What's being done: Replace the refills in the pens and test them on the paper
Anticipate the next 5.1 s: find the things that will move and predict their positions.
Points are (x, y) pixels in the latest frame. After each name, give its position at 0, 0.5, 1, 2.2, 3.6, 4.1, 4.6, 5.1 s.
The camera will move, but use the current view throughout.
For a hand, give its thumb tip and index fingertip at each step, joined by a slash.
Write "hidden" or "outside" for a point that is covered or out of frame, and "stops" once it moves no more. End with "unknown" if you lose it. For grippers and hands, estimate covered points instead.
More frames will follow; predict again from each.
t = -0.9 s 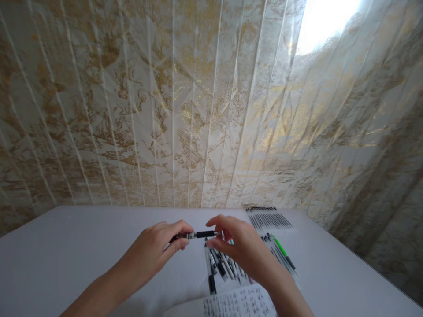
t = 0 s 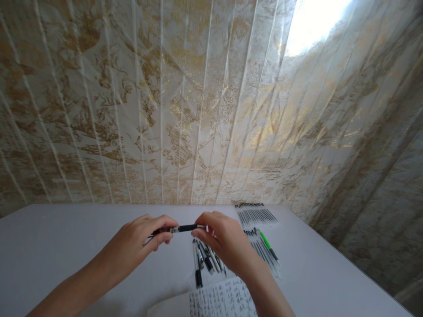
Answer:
black pen with black cap: (178, 229) (178, 231) (197, 229) outside (232, 247) (220, 212) (251, 212) (279, 245)
left hand: (173, 233)/(178, 232) (173, 235)/(178, 230) (173, 226)/(174, 204) (175, 295)/(178, 299) (177, 289)/(179, 298) stops
right hand: (193, 231)/(199, 235) (195, 226)/(199, 244) (203, 246)/(205, 252) outside (217, 241)/(211, 235) (217, 212)/(234, 191) (247, 212)/(257, 190) (280, 249)/(272, 231)

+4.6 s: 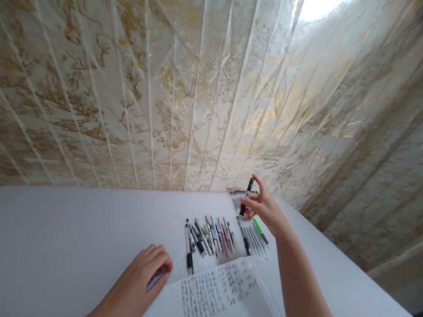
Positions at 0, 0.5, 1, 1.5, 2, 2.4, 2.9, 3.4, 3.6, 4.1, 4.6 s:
black pen with black cap: (246, 198) (271, 230) (265, 234) stops
clear pen with black grip: (188, 247) (188, 247) (188, 247) (188, 244) (160, 254) (138, 228) (140, 221) (142, 226) (151, 235) (144, 239) (143, 241)
thin black ink refill: hidden hidden hidden (191, 255) (180, 251) (182, 222) (186, 220) (188, 221) (177, 231) (166, 235) (166, 238)
small silver pen tip: hidden hidden hidden hidden hidden (186, 251) (186, 251) (186, 251) (186, 251) (188, 251) (186, 240)
left hand: (168, 271)/(167, 279) (167, 271)/(167, 279) (165, 260)/(170, 260) (187, 254)/(186, 237) (150, 256)/(162, 259) (135, 232)/(139, 231) (147, 225)/(145, 226) (149, 231)/(149, 232) (155, 239)/(157, 240) (144, 243)/(146, 244) (145, 245)/(146, 246)
right hand: (241, 198)/(253, 177) (271, 234)/(264, 217) (267, 229)/(264, 222) (221, 232)/(220, 234) (185, 265)/(186, 258) (194, 236)/(189, 236) (206, 221)/(201, 225) (207, 220)/(202, 225) (191, 230)/(189, 234) (192, 248)/(186, 249) (191, 242)/(185, 242)

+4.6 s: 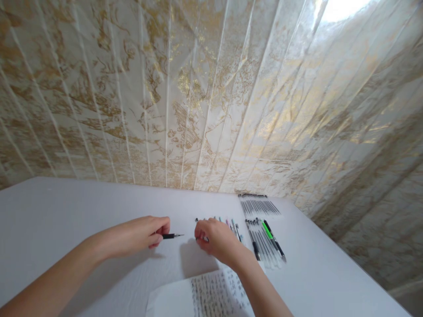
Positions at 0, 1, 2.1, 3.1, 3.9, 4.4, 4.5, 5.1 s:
clear pen with black grip: (157, 236) (172, 226) (179, 217) (225, 201) (255, 224) (251, 307) (245, 301) (242, 291)
small silver pen tip: (198, 239) (191, 227) (196, 221) hidden hidden (214, 283) (210, 280) (207, 270)
left hand: (159, 240)/(160, 241) (173, 229)/(175, 232) (182, 218)/(186, 222) (201, 249)/(205, 246) (200, 249)/(206, 250) (200, 268)/(194, 281) (202, 272)/(192, 287) (189, 293)/(182, 294)
right hand: (202, 241)/(196, 241) (192, 229)/(192, 229) (198, 220)/(196, 235) (232, 222)/(228, 227) (239, 219)/(241, 222) (214, 284)/(221, 289) (212, 279)/(218, 286) (213, 277)/(212, 276)

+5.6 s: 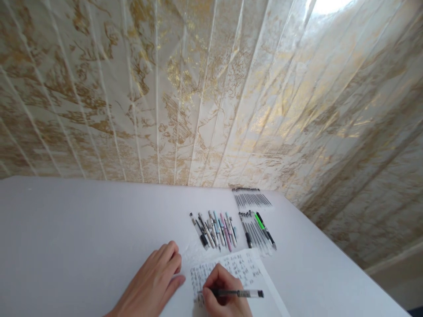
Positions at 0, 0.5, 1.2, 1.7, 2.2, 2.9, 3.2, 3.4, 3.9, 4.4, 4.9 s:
clear pen with black grip: (236, 293) (229, 298) (228, 298) (227, 290) (228, 293) (227, 293) (226, 293) (226, 293) (227, 293) (227, 293) (234, 293)
small silver pen tip: (201, 292) (197, 292) (194, 282) hidden hidden hidden hidden hidden hidden hidden hidden
left hand: (182, 277)/(177, 283) (178, 264)/(177, 271) (170, 253)/(178, 256) (177, 246)/(162, 269) (175, 239)/(158, 264) (177, 241)/(159, 266) stops
right hand: (206, 292)/(209, 294) (200, 299)/(201, 296) (198, 289)/(195, 289) (198, 293)/(205, 295) (199, 296)/(199, 296) (200, 300)/(203, 303) (200, 300)/(203, 302) (201, 298)/(203, 302) (202, 298)/(204, 303) (202, 301)/(204, 304) (202, 294)/(206, 300)

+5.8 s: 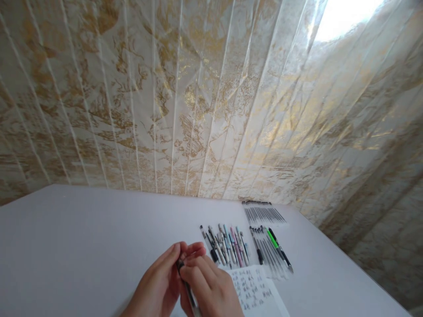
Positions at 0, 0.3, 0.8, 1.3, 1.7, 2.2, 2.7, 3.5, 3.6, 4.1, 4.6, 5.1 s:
clear pen with black grip: (189, 293) (191, 302) (289, 243) (288, 251) stops
clear pen with black grip: (210, 246) (210, 246) (210, 246) (210, 246) (210, 246) (200, 255) (192, 223) (186, 221) (186, 221) (188, 226) (181, 218) (186, 228)
thin black ink refill: hidden hidden hidden hidden hidden (210, 239) (205, 241) (225, 220) (225, 221) (226, 226) (191, 205) (204, 226)
white paper with handwriting: (243, 293) (243, 293) (226, 293) (224, 299) (223, 305) stops
left hand: (185, 249)/(189, 250) (186, 260)/(192, 257) (206, 313)/(209, 274) unknown
right hand: (187, 278)/(179, 283) (184, 282)/(175, 283) (284, 240)/(288, 248) (286, 240)/(285, 244) (243, 231)/(241, 233) (220, 243)/(216, 244) (215, 246)/(213, 243) (241, 225)/(237, 229) (241, 225)/(237, 230) (241, 223)/(237, 231) (226, 237)/(219, 236) (219, 242)/(213, 242)

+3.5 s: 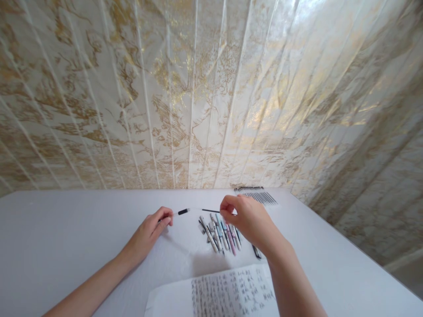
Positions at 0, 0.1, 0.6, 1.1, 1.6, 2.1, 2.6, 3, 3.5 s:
clear pen with black grip: (173, 216) (173, 216) (176, 220) (166, 213) (173, 223) (174, 224) (176, 227) (175, 224) (175, 222)
thin black ink refill: (211, 210) (211, 211) (213, 216) (176, 199) (192, 219) (194, 220) hidden hidden hidden
small silver pen tip: hidden hidden hidden hidden (200, 221) (200, 218) (194, 221) (193, 221) (192, 224)
left hand: (171, 217)/(172, 222) (171, 217)/(172, 222) (173, 223)/(175, 227) (169, 217)/(174, 219) (175, 225)/(179, 227) (176, 226)/(180, 228) (177, 228)/(182, 232) (175, 226)/(181, 226) (175, 225)/(182, 223)
right hand: (229, 213)/(225, 218) (229, 213)/(225, 218) (229, 211)/(225, 220) (215, 227)/(208, 226) (209, 232)/(203, 233) (205, 220)/(200, 220) (196, 222)/(195, 224) (196, 223)/(195, 220) (194, 224)/(197, 235)

